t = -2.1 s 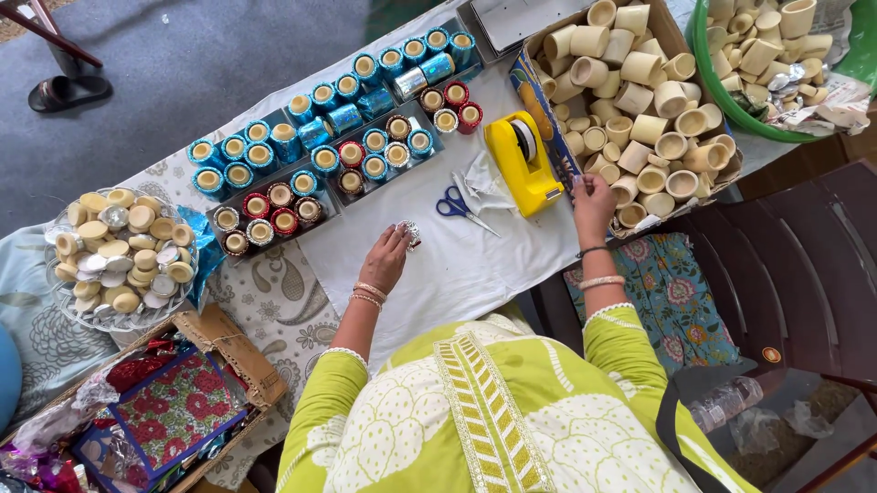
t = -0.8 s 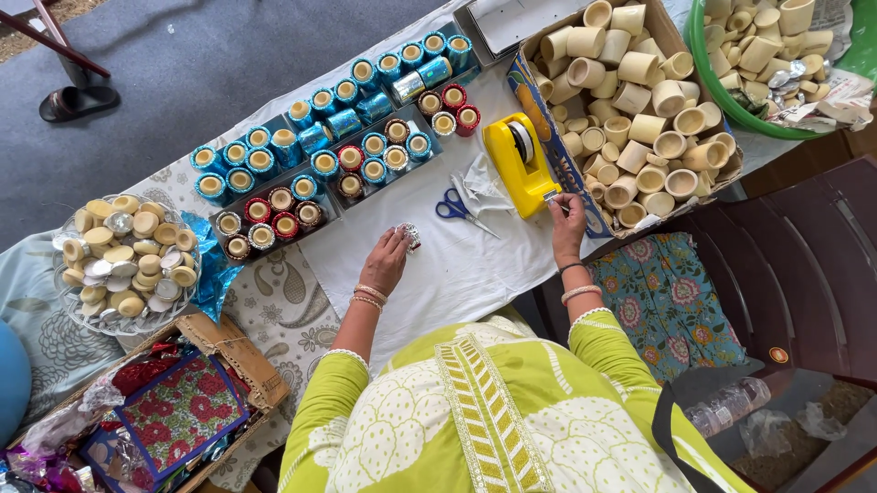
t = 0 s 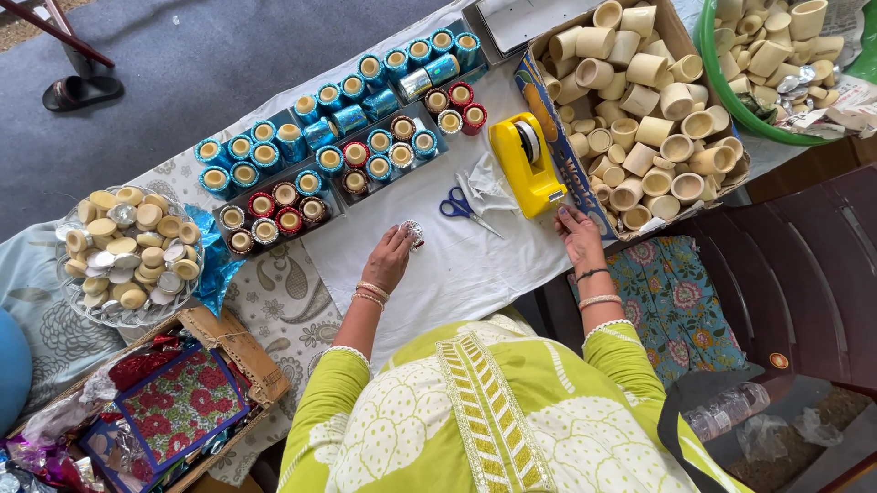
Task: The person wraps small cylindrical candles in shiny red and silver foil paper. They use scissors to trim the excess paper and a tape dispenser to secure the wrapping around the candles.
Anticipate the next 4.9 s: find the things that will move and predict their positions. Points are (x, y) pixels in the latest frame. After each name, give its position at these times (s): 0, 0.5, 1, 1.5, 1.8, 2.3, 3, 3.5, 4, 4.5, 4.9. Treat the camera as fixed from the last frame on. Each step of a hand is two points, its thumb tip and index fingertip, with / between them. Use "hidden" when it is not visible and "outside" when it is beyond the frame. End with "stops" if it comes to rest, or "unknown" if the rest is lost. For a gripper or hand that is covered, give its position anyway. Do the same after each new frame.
left hand: (406, 249)/(413, 235) (406, 248)/(413, 235) (407, 249)/(414, 236) (407, 250)/(414, 236) (405, 250)/(413, 236) (404, 248)/(414, 233) (405, 248)/(411, 235) (405, 245)/(408, 231) (408, 251)/(406, 224) (412, 234)/(402, 210) (422, 241)/(406, 215)
right hand: (562, 209)/(560, 205) (567, 205)/(559, 205) (567, 206)/(557, 208) (558, 208)/(557, 208) (542, 223)/(541, 220) (431, 225)/(430, 224) (411, 228)/(420, 213) (412, 231)/(428, 214) (413, 230)/(429, 217) (446, 225)/(444, 220) (425, 236)/(422, 210)

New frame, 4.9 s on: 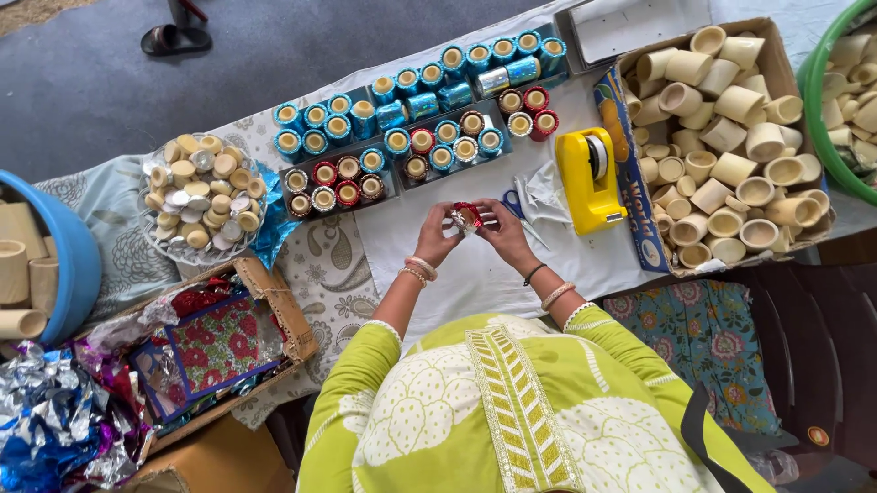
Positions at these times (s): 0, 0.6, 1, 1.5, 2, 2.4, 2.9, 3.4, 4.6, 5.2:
left hand: (468, 233)/(457, 205) (461, 234)/(460, 223) (455, 224)/(455, 210) (452, 219)/(448, 205) (460, 236)/(461, 219) (452, 232)/(464, 220) (458, 226)/(469, 216) (450, 226)/(459, 218) (461, 231)/(459, 222) (458, 220)/(454, 212)
right hand: (473, 229)/(475, 202) (473, 228)/(466, 208) (467, 229)/(461, 206) (468, 225)/(463, 206) (475, 227)/(466, 217) (469, 229)/(465, 221) (468, 226)/(470, 203) (470, 223)/(473, 204) (461, 218)/(467, 202) (462, 216)/(463, 204)

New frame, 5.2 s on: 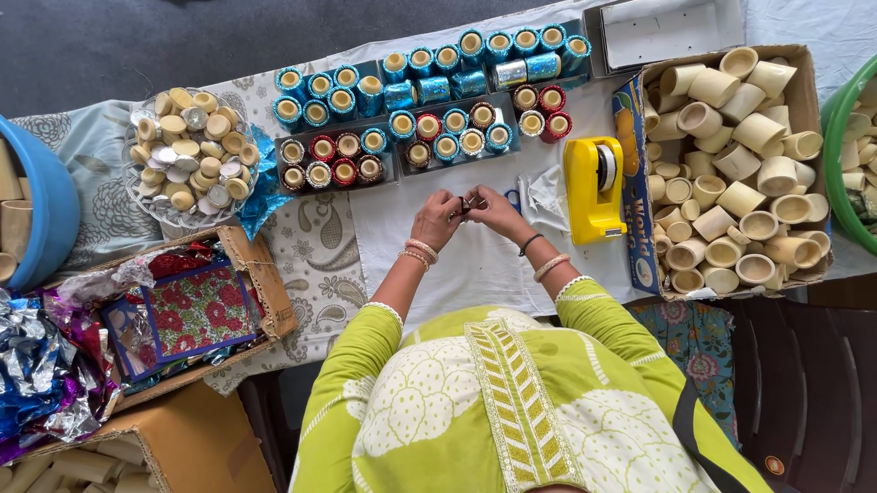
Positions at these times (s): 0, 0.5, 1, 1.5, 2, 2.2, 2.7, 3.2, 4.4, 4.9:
left hand: (460, 215)/(458, 207) (457, 213)/(460, 208) (457, 213)/(459, 208) (454, 206)/(456, 203) (454, 212)/(454, 201) (455, 211)/(454, 200) (453, 234)/(461, 224) (457, 227)/(467, 222) stops
right hand: (465, 212)/(467, 200) (470, 217)/(479, 207) (463, 227)/(463, 220) (465, 228)/(467, 223) (464, 228)/(467, 222) (466, 227)/(468, 222) (468, 224)/(470, 219) (488, 229)/(486, 211) (618, 225)/(621, 221) (621, 230)/(625, 227)

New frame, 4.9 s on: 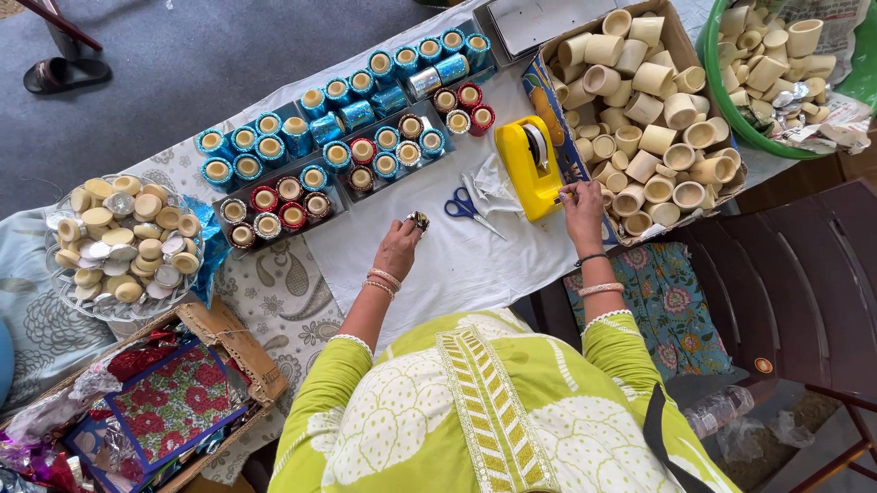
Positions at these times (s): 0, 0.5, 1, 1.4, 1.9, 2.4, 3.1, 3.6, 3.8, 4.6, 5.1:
right hand: (561, 195)/(564, 191) (562, 194)/(573, 189) (564, 201)/(572, 199) (544, 234)/(550, 227) (443, 227)/(442, 223) (421, 225)/(421, 218) (418, 225)/(421, 222) (415, 226)/(421, 221) (417, 226)/(419, 217) (423, 233)/(420, 227) (437, 221)/(427, 213)

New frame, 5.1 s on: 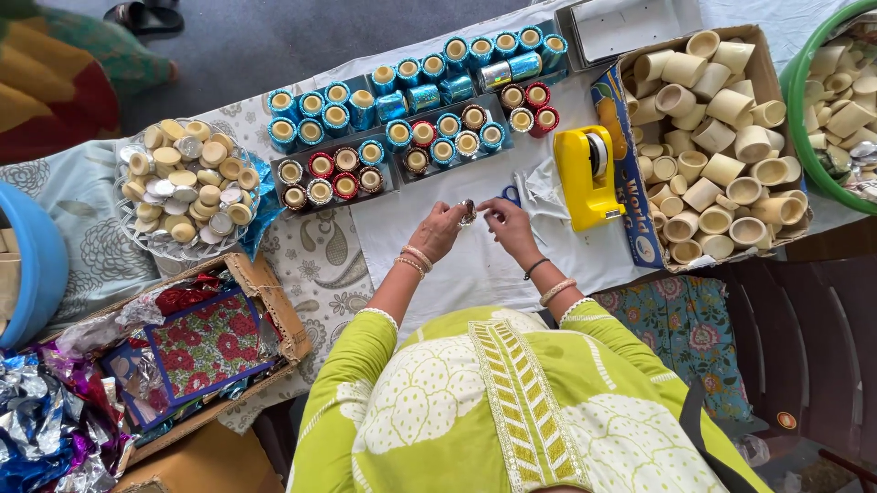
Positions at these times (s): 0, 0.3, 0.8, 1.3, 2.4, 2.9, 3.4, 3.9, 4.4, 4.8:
left hand: (457, 228)/(465, 210) (443, 221)/(448, 209) (446, 212)/(450, 208) (450, 219)/(455, 217) (452, 214)/(453, 211) (453, 212)/(446, 207) (449, 213)/(444, 209) (450, 210)/(447, 210) (438, 210)/(436, 206) (446, 214)/(440, 211)
right hand: (486, 217)/(478, 208) (475, 214)/(472, 198) (459, 214)/(459, 204) (460, 211)/(460, 203) (461, 214)/(462, 209) (479, 211)/(472, 204) (466, 221)/(464, 222) (465, 232)/(459, 223) (465, 228)/(455, 209) (454, 212)/(454, 205)

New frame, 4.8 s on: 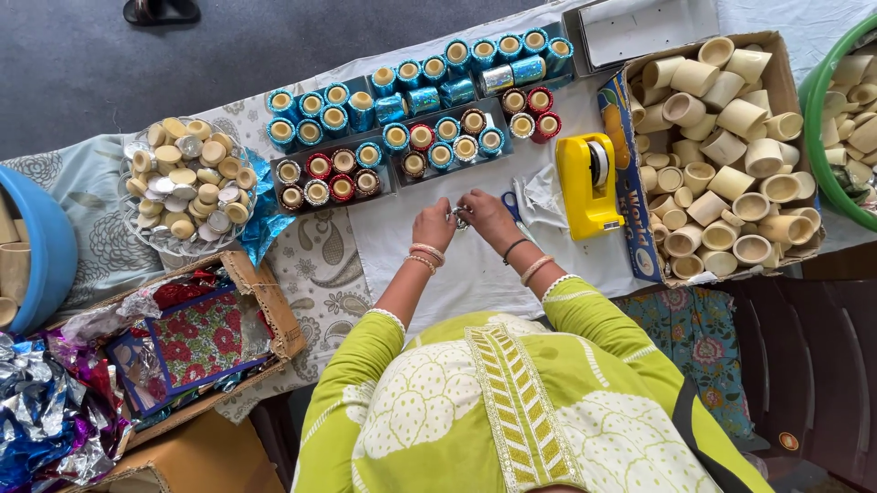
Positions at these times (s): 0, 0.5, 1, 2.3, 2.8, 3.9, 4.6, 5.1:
left hand: (453, 215)/(447, 211) (454, 217)/(452, 210) (451, 227)/(445, 219) (450, 214)/(448, 201) (445, 293)/(445, 267) (453, 217)/(454, 213) stops
right hand: (461, 213)/(461, 206) (463, 214)/(464, 208) (663, 160)/(662, 159) (488, 203)/(480, 198) (476, 317)/(454, 308) (466, 229)/(466, 208) stops

